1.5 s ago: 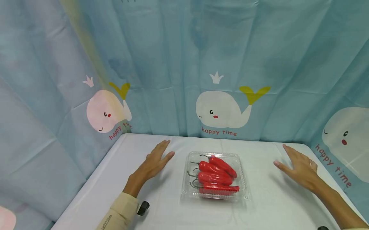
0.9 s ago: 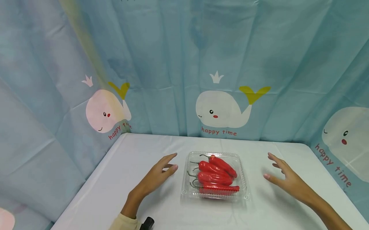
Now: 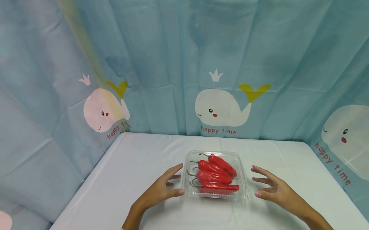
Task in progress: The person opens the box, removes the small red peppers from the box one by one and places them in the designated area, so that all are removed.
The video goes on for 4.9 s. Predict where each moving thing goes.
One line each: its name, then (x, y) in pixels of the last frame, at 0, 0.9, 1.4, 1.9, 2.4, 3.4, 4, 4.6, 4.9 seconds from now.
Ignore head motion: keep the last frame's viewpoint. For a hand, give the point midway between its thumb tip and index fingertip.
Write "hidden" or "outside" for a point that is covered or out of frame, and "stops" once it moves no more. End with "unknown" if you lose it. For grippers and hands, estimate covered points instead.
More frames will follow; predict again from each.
right hand: (252, 180) (244, 187) (243, 188) (243, 188) (243, 187) (243, 186) (243, 187) (244, 185) (247, 185)

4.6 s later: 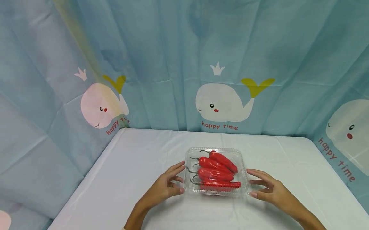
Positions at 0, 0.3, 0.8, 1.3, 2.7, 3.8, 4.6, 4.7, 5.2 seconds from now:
left hand: (182, 179) (182, 180) (182, 180) (182, 181) (182, 180) (182, 177) (181, 175) (181, 175) (182, 171)
right hand: (246, 183) (248, 183) (248, 184) (247, 183) (246, 183) (247, 182) (247, 175) (247, 174) (247, 170)

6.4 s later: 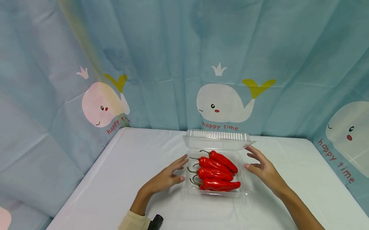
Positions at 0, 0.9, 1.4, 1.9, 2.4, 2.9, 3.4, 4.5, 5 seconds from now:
right hand: (243, 155) (239, 147) (238, 147) (238, 149) (238, 150) (240, 150) (236, 153) (222, 171) (219, 178)

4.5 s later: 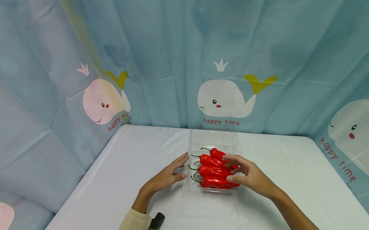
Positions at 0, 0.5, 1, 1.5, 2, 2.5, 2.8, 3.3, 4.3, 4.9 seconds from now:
small red pepper: (221, 182) (221, 182) (221, 182) (221, 182) (221, 182) (221, 182) (222, 180) (225, 171) (233, 161) (236, 160)
right hand: (223, 169) (220, 176) (217, 179) (216, 180) (216, 183) (218, 185) (218, 181) (221, 171) (227, 156) (233, 154)

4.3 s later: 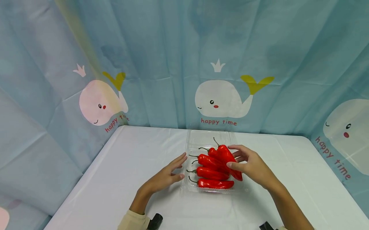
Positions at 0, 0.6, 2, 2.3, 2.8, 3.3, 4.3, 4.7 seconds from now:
small red pepper: (230, 161) (234, 160) (250, 156) (250, 158) (252, 161) stops
right hand: (225, 156) (230, 154) (248, 150) (249, 152) (251, 156) (251, 158) (252, 155) (251, 150)

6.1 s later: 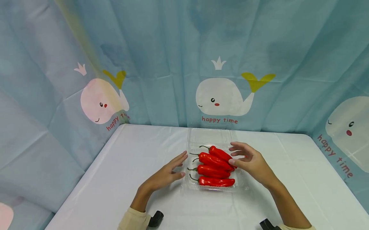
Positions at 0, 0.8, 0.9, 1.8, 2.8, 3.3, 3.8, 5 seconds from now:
right hand: (227, 153) (215, 166) (215, 166) (212, 171) stops

